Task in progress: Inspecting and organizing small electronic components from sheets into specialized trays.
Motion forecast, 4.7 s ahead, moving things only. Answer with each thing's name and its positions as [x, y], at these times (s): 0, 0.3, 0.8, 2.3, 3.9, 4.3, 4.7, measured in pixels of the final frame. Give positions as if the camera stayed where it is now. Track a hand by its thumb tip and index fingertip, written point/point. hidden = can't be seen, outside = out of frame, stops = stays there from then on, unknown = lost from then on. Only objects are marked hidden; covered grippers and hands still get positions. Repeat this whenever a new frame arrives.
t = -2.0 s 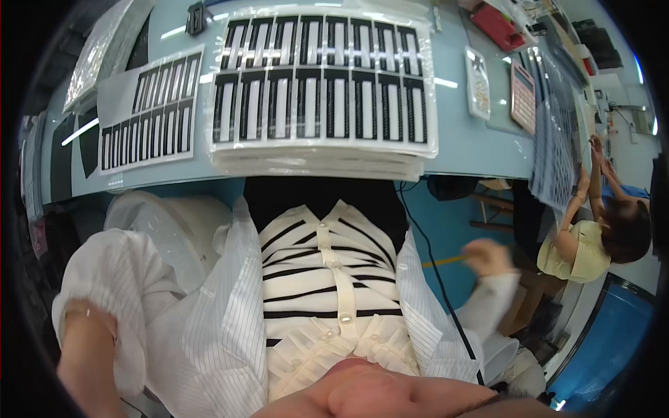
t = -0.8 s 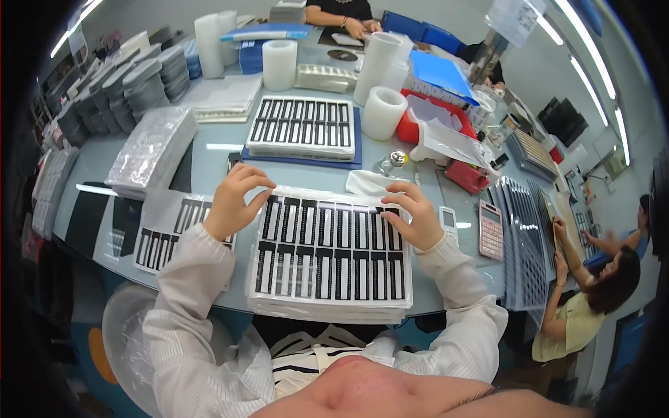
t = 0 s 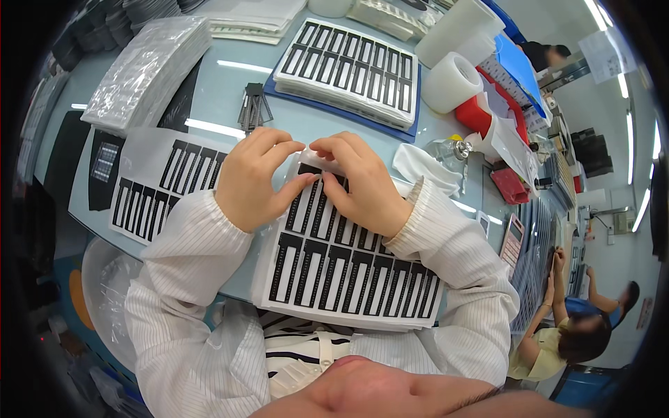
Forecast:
left hand: [303, 176]/[300, 148] [303, 171]/[304, 158] [300, 150]/[287, 158] [311, 145]/[294, 164] [294, 221]/[326, 191] [289, 224]/[325, 184] [302, 232]/[334, 184]
right hand: [333, 174]/[321, 150] [327, 170]/[314, 150] [323, 180]/[324, 176] [371, 266]/[366, 260] [371, 262]/[370, 258] [378, 270]/[380, 269] [394, 272]/[400, 272]

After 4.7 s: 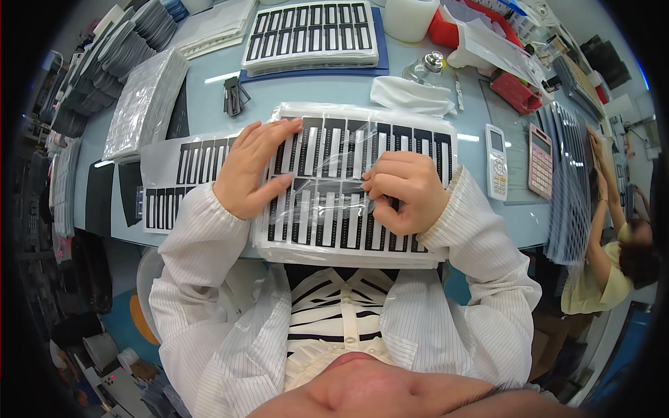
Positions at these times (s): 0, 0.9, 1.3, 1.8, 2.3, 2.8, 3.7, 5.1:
clear plastic protective film: [358, 188] [457, 222] [473, 235] [507, 275] [375, 263] [101, 289] hidden hidden
left hand: [282, 177]/[297, 126] [292, 181]/[293, 129] [292, 181]/[293, 130] [293, 180]/[290, 123] [304, 269]/[265, 145] [102, 287]/[98, 281] [204, 136]/[203, 131] [257, 110]/[255, 108]
right hand: [385, 196]/[390, 194] [525, 219]/[522, 228] [534, 238]/[530, 248] [584, 286]/[578, 293] [524, 252]/[514, 250] [336, 196]/[241, 81] [449, 123]/[446, 116] [462, 122]/[464, 114]

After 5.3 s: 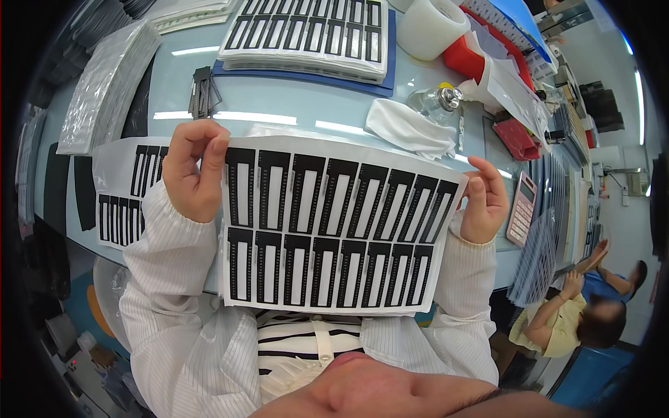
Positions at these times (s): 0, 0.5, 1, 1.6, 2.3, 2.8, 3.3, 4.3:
right hand: [469, 178]/[472, 164] [471, 184]/[477, 171] [476, 181]/[480, 169] [476, 181]/[482, 170] [477, 182]/[482, 171] stops

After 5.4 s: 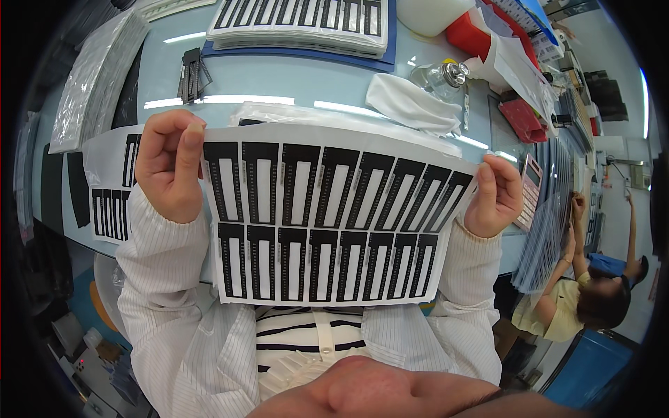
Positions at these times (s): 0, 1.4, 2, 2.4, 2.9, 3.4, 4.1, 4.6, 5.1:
white sheet of black rectangular components: [334, 230] [346, 229] [335, 229] [346, 228] [349, 229] [349, 229] [348, 228] [340, 229] [346, 229]
left hand: [193, 130]/[194, 122] [183, 127]/[187, 120] [183, 127]/[187, 120] [184, 125]/[186, 120] [180, 130]/[182, 121] [177, 130]/[179, 121] [173, 130]/[178, 122] unknown

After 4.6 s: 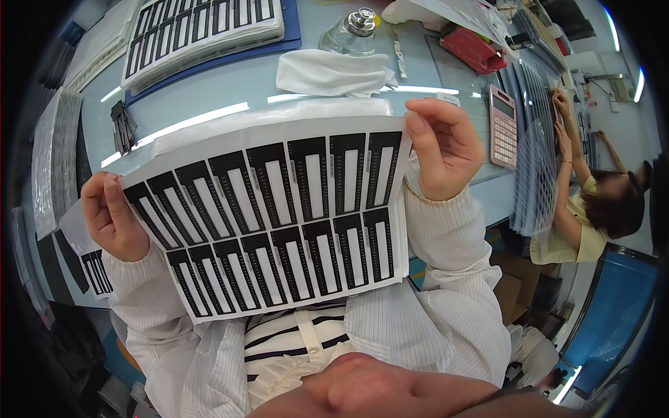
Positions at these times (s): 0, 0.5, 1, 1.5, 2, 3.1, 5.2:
right hand: [410, 119]/[414, 104] [407, 118]/[410, 104] [392, 108]/[391, 93] [401, 134]/[392, 124] [401, 176]/[403, 186] [408, 185]/[414, 195] unknown

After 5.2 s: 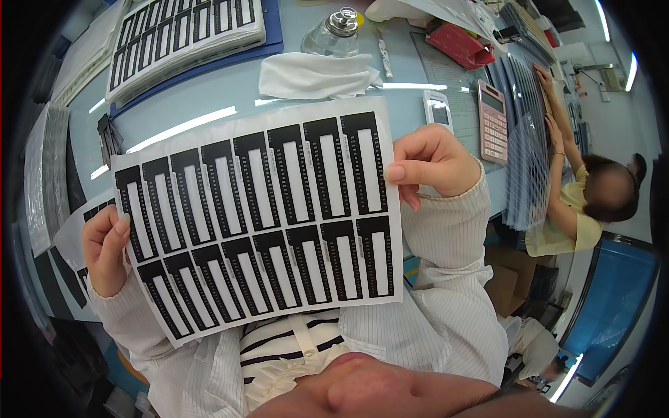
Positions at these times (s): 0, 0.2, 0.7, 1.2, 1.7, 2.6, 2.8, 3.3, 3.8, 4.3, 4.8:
white sheet of black rectangular components: [254, 232] [253, 231] [271, 224] [258, 216] [251, 209] [259, 214] [261, 213] [250, 220] stops
left hand: [120, 218]/[121, 244] [121, 218]/[121, 241] [115, 215]/[125, 225] [106, 206]/[108, 195] [108, 195]/[110, 187] [112, 193]/[118, 199] [110, 195]/[118, 200] [114, 196]/[120, 210] [116, 199]/[120, 214] [117, 198]/[120, 214] [117, 201]/[118, 221]

